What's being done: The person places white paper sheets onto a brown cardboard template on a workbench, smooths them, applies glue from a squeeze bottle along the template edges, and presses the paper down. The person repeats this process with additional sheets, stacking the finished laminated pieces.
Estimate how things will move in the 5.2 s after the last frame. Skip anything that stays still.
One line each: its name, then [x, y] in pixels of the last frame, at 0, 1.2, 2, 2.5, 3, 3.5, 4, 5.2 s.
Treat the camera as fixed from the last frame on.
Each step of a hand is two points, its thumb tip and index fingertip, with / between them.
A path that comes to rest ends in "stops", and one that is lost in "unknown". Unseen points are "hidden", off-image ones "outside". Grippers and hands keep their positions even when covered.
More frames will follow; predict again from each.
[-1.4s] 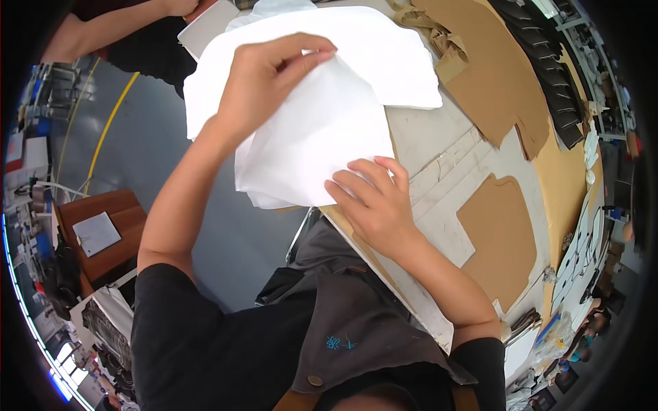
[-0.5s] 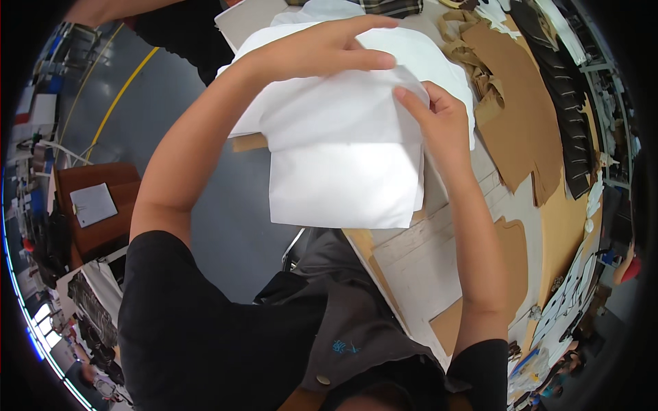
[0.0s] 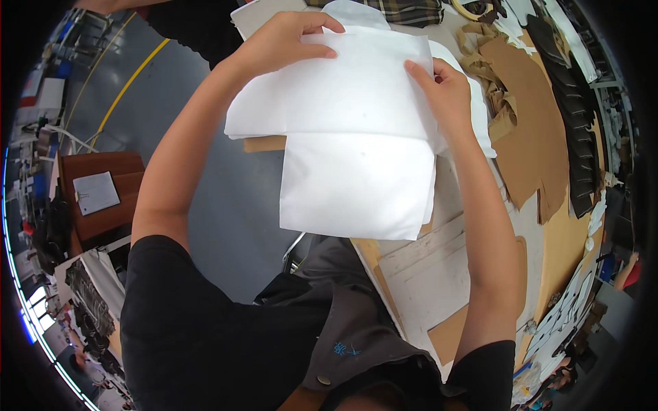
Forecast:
white T-shaped paper sheet: [352, 87] [364, 86] [369, 83] [385, 2] outside [370, 118] [355, 130] [433, 197]
left hand: [328, 56]/[334, 34] [246, 127]/[261, 95] [226, 64]/[228, 55] outside outside [216, 157]/[213, 156] [215, 161]/[216, 140] [304, 155]/[318, 135]
right hand: [406, 66]/[411, 69] [473, 152]/[472, 125] [467, 138]/[472, 120] [501, 45]/[506, 44] [560, 36]/[564, 37] [495, 190]/[501, 180] [348, 226]/[339, 188] [518, 237]/[518, 227]

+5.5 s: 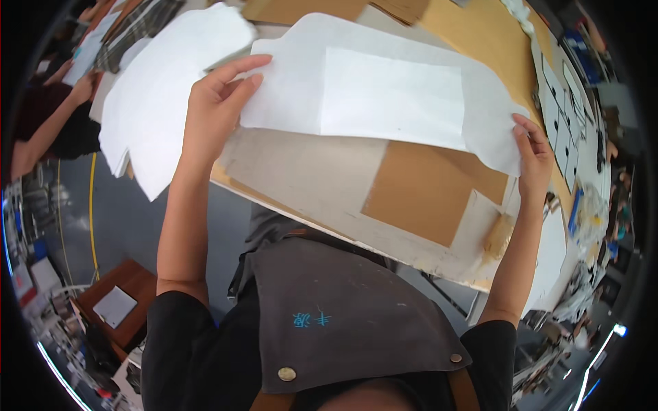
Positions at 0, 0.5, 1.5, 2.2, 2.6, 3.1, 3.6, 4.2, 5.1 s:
white T-shaped paper sheet: [389, 90] [446, 120] [442, 124] [447, 128] [441, 125] [441, 122] [443, 126] [446, 127] [450, 133]
left hand: [258, 79]/[268, 62] [367, 67]/[370, 72] [368, 67]/[371, 70] [359, 64]/[359, 70] [361, 66]/[360, 70] [338, 98]/[347, 81] [333, 114]/[341, 94] [456, 180]/[474, 171] [456, 193]/[470, 188]
right hand: [518, 128]/[516, 117] [529, 173]/[530, 163] [523, 177]/[522, 168] [509, 185]/[513, 171] [510, 187]/[515, 172] [511, 184]/[517, 167] [511, 185]/[517, 168] [502, 184]/[508, 167] [501, 187]/[513, 168]

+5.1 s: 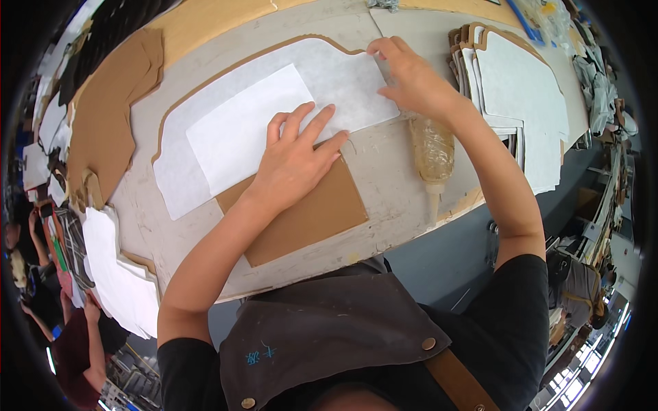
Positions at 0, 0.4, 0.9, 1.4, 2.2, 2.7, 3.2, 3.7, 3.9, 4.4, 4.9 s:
white T-shaped paper sheet: [262, 118] [260, 118] [260, 109] [261, 108] [248, 127] [248, 127] [254, 126] [238, 137] [250, 155] [267, 149] [270, 150]
glue squeeze bottle: [433, 152] [435, 146] [477, 151] stops
left hand: [332, 155]/[340, 134] [352, 117]/[360, 92] [358, 103]/[362, 77] [365, 94]/[364, 75] [206, 185]/[174, 163] [180, 188]/[154, 175] [223, 144]/[219, 131] [225, 191]/[211, 166] [244, 238]/[241, 218] [268, 265]/[270, 256] [218, 178]/[196, 141]
right hand: [386, 86]/[375, 53] [435, 162]/[433, 114] [399, 152]/[399, 115] [388, 148]/[391, 114] [398, 132]/[398, 103] [412, 118]/[413, 96] [306, 93]/[289, 68] [327, 131]/[314, 124] [358, 189]/[343, 185] [372, 219]/[363, 213] [346, 115]/[347, 77]

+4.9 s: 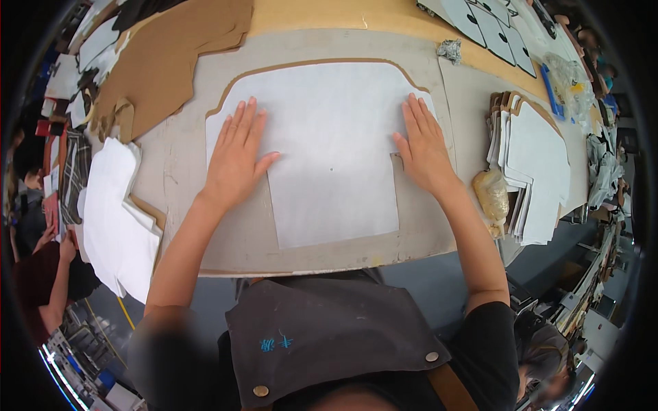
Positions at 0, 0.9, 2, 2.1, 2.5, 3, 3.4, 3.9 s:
left hand: [267, 155]/[262, 112] [381, 107]/[383, 78] [294, 117]/[272, 81] [281, 119]/[259, 84] [223, 106]/[203, 74] [242, 105]/[233, 71] [313, 89]/[312, 62] [360, 96]/[362, 71]
right hand: [398, 137]/[408, 106] [398, 128]/[410, 96] [386, 105]/[392, 73] [384, 106]/[390, 74] [393, 98]/[398, 67] [390, 92]/[394, 61] [399, 101]/[406, 76] [393, 111]/[400, 86]

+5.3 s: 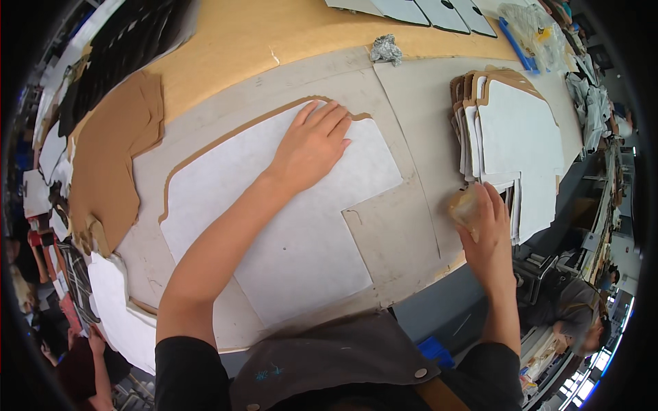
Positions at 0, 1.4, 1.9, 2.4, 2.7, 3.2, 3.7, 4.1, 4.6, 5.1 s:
white T-shaped paper sheet: [283, 211] [283, 211] [283, 211] [283, 211] [283, 211] [283, 211] [283, 211] [282, 206] [281, 188] [279, 190]
brown cardboard template: [283, 209] [283, 209] [283, 209] [283, 209] [283, 209] [283, 209] [283, 209] [282, 203] [280, 184] [278, 185]
glue squeeze bottle: [468, 210] [395, 62] [405, 69] [420, 72] [485, 107] [454, 202] [464, 199] stops
left hand: [345, 142]/[347, 121] [330, 145]/[336, 128] [329, 144]/[335, 127] [331, 141]/[332, 116] [336, 141]/[339, 110] [225, 159]/[206, 129] [187, 215]/[162, 191] [194, 189]/[173, 171] [201, 164]/[193, 161] [182, 205]/[178, 194]
right hand: [464, 226]/[480, 181] [375, 75]/[400, 51] [389, 80]/[408, 55] [415, 79]/[423, 59] [494, 115]/[485, 89] [453, 202]/[472, 161] [360, 158]/[360, 114] [382, 139]/[391, 105] [384, 106]/[395, 78] [397, 116]/[391, 118]

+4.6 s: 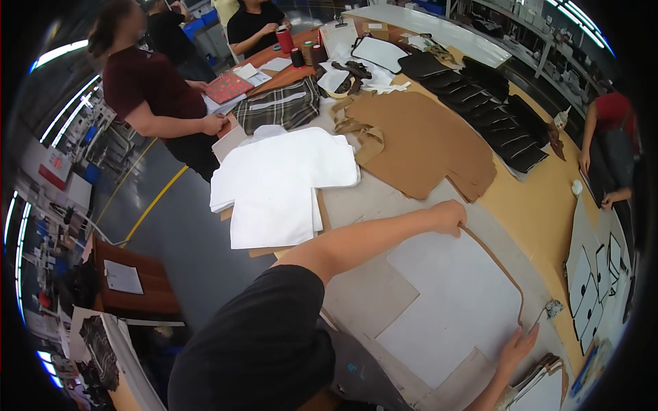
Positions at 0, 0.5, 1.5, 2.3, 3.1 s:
white T-shaped paper sheet: [450, 298] [454, 299] outside outside outside
brown cardboard template: [452, 296] [456, 296] outside outside outside
brown cardboard template: [422, 139] [422, 139] [422, 139] [422, 139] [446, 201]
tan fabric strip: [365, 139] [365, 139] hidden hidden [382, 183]
left hand: [455, 236]/[453, 227] [431, 234]/[427, 223] [548, 375]/[547, 369] [447, 236]/[431, 247] [442, 287]/[445, 285]
right hand: [521, 329]/[537, 324] [518, 340]/[512, 337] unknown

